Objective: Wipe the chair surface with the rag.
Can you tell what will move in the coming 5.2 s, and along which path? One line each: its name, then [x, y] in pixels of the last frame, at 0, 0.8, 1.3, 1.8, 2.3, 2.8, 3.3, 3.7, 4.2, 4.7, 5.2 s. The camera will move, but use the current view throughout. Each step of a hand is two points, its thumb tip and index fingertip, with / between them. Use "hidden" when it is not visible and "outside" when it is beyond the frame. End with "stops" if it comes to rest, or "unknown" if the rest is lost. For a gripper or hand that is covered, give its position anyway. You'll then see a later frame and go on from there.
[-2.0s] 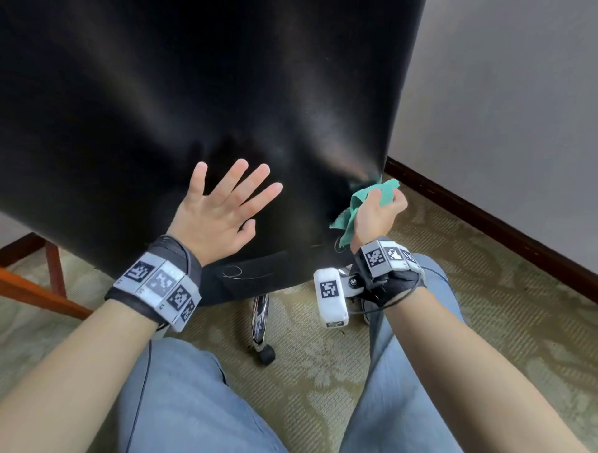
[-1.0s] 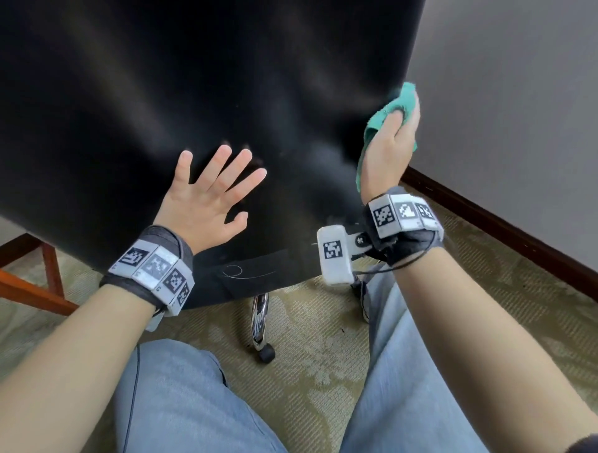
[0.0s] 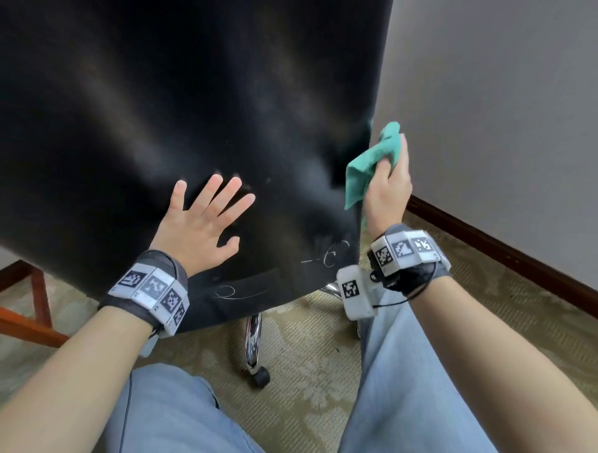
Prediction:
green cleaning rag: [370, 163] [352, 220] [350, 218] [350, 216] [342, 245] [338, 265] [332, 210] [357, 219] [320, 257] [342, 228] [352, 235]
left hand: [236, 232]/[252, 189] [238, 232]/[253, 192] [238, 231]/[253, 192] [238, 231]/[256, 193] [236, 229]/[255, 190] [237, 230]/[255, 188] [243, 232]/[258, 189] [250, 230]/[269, 186] stops
right hand: [386, 158]/[402, 134] [340, 232]/[368, 214] [335, 231]/[372, 210] [342, 224]/[366, 210] [342, 249]/[360, 238] [340, 264]/[359, 260] [318, 214]/[346, 196] [346, 227]/[369, 218] [316, 261]/[338, 255] [330, 235]/[354, 217] [342, 241]/[364, 226]

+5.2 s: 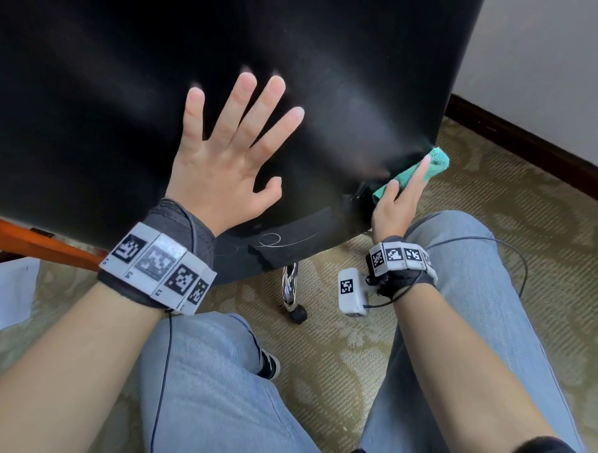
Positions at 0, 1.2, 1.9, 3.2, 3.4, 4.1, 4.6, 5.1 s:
green cleaning rag: [411, 174] [404, 190] [376, 200] [426, 194] [440, 184] [434, 164] [399, 105] [382, 107]
right hand: [397, 183]/[429, 161] [396, 197]/[426, 185] [359, 213]/[390, 200] [416, 211]/[448, 196] [428, 200]/[460, 177] [411, 191]/[444, 156] [350, 146]/[396, 95] [349, 114]/[382, 82]

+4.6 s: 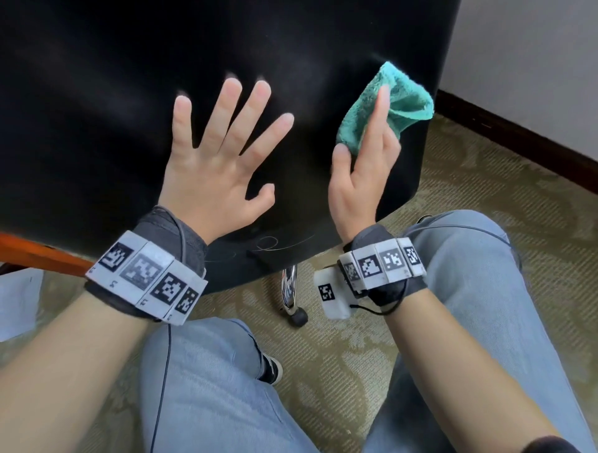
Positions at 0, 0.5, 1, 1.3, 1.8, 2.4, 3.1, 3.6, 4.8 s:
green cleaning rag: [385, 107] [368, 110] [351, 192] [378, 156] [339, 196] [323, 199] [281, 153] [298, 12] [311, 63]
black leather office chair: [249, 125] [249, 125] [249, 125] [249, 125] [215, 122] [204, 139] [215, 119] [209, 108] [209, 103]
left hand: [268, 178]/[287, 112] [268, 177]/[288, 108] [266, 180]/[290, 110] [265, 178]/[290, 108] [216, 202]/[234, 140] [120, 256]/[116, 218] [186, 250]/[196, 208] [186, 257]/[189, 211] [174, 264]/[171, 219]
right hand: [338, 150]/[381, 98] [336, 118]/[368, 85] [329, 202]/[355, 177] [363, 165]/[390, 135] [329, 198]/[363, 180] [316, 199]/[350, 174] [268, 191]/[265, 139] [286, 64]/outside [288, 94]/[319, 22]

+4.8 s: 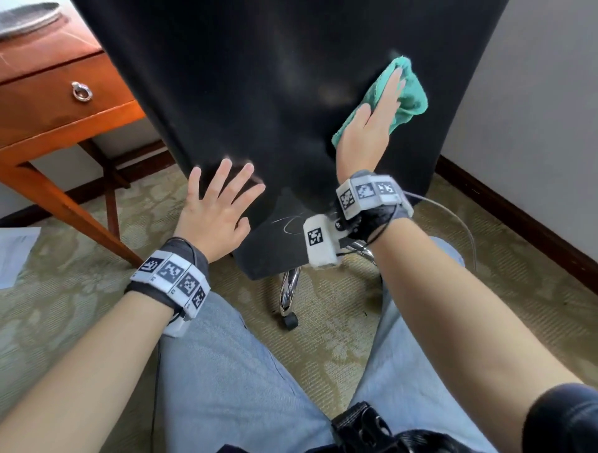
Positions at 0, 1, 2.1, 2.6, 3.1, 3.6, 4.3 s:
green cleaning rag: [386, 99] [349, 175] [354, 233] [358, 201] [370, 231] [334, 219] [339, 242]
black leather office chair: [299, 110] [301, 105] [300, 120] [297, 144] [294, 161] [303, 155] [294, 160]
left hand: [239, 218]/[254, 181] [236, 221]/[244, 183] [243, 211]/[253, 177] [243, 205]/[257, 174] [244, 203]/[261, 175] [246, 208]/[258, 176] [246, 210]/[257, 178]
right hand: [367, 114]/[396, 78] [343, 192]/[351, 158] [362, 229]/[367, 213] [356, 195]/[378, 188] [374, 230]/[391, 224] [341, 215]/[351, 217] [346, 238]/[365, 234]

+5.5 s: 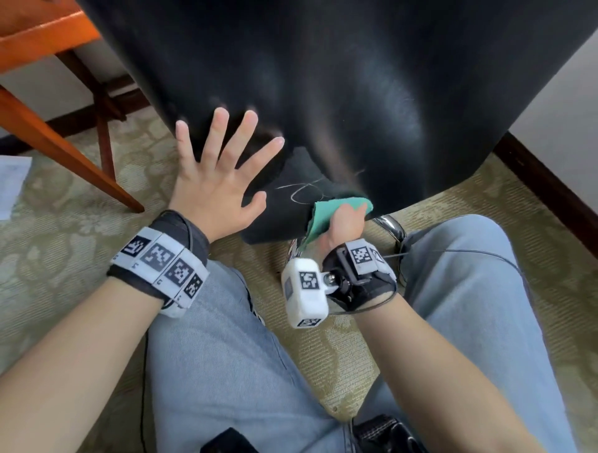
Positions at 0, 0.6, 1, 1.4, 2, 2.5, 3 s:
green cleaning rag: hidden [340, 215] [342, 209] [340, 183] [347, 187] [351, 212] [350, 184]
black leather office chair: [335, 97] [327, 105] [337, 98] [341, 88] [335, 91] [346, 89] [381, 66]
left hand: [262, 185]/[280, 130] [245, 178]/[276, 139] [255, 187]/[285, 137] [247, 177]/[280, 136] [236, 189]/[255, 101] [267, 192]/[300, 133] [292, 179]/[327, 115]

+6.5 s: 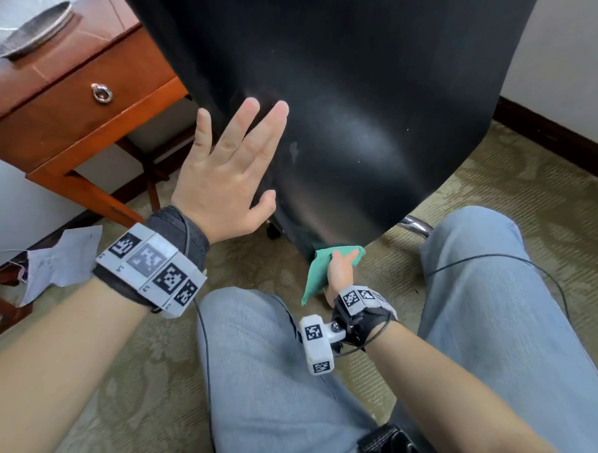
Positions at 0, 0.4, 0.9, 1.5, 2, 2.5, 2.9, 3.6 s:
green cleaning rag: [327, 263] [303, 261] [262, 238] [368, 201] [388, 84] [287, 196] [311, 142] [344, 149]
black leather office chair: [344, 105] [346, 107] [352, 98] [362, 73] [365, 51] [359, 47] [340, 48] [320, 54]
left hand: [268, 182]/[276, 109] [267, 185]/[275, 110] [261, 192]/[269, 119] [242, 187]/[258, 121] [240, 184]/[264, 124] [212, 162]/[179, 72] [199, 163]/[146, 82] [204, 147]/[113, 97]
right hand: [338, 252]/[349, 256] [306, 251]/[319, 252] [265, 230]/[272, 236] [380, 186]/[354, 182] [372, 117]/[417, 25] [309, 216]/[281, 220] [328, 174]/[299, 175] [363, 169]/[326, 177]

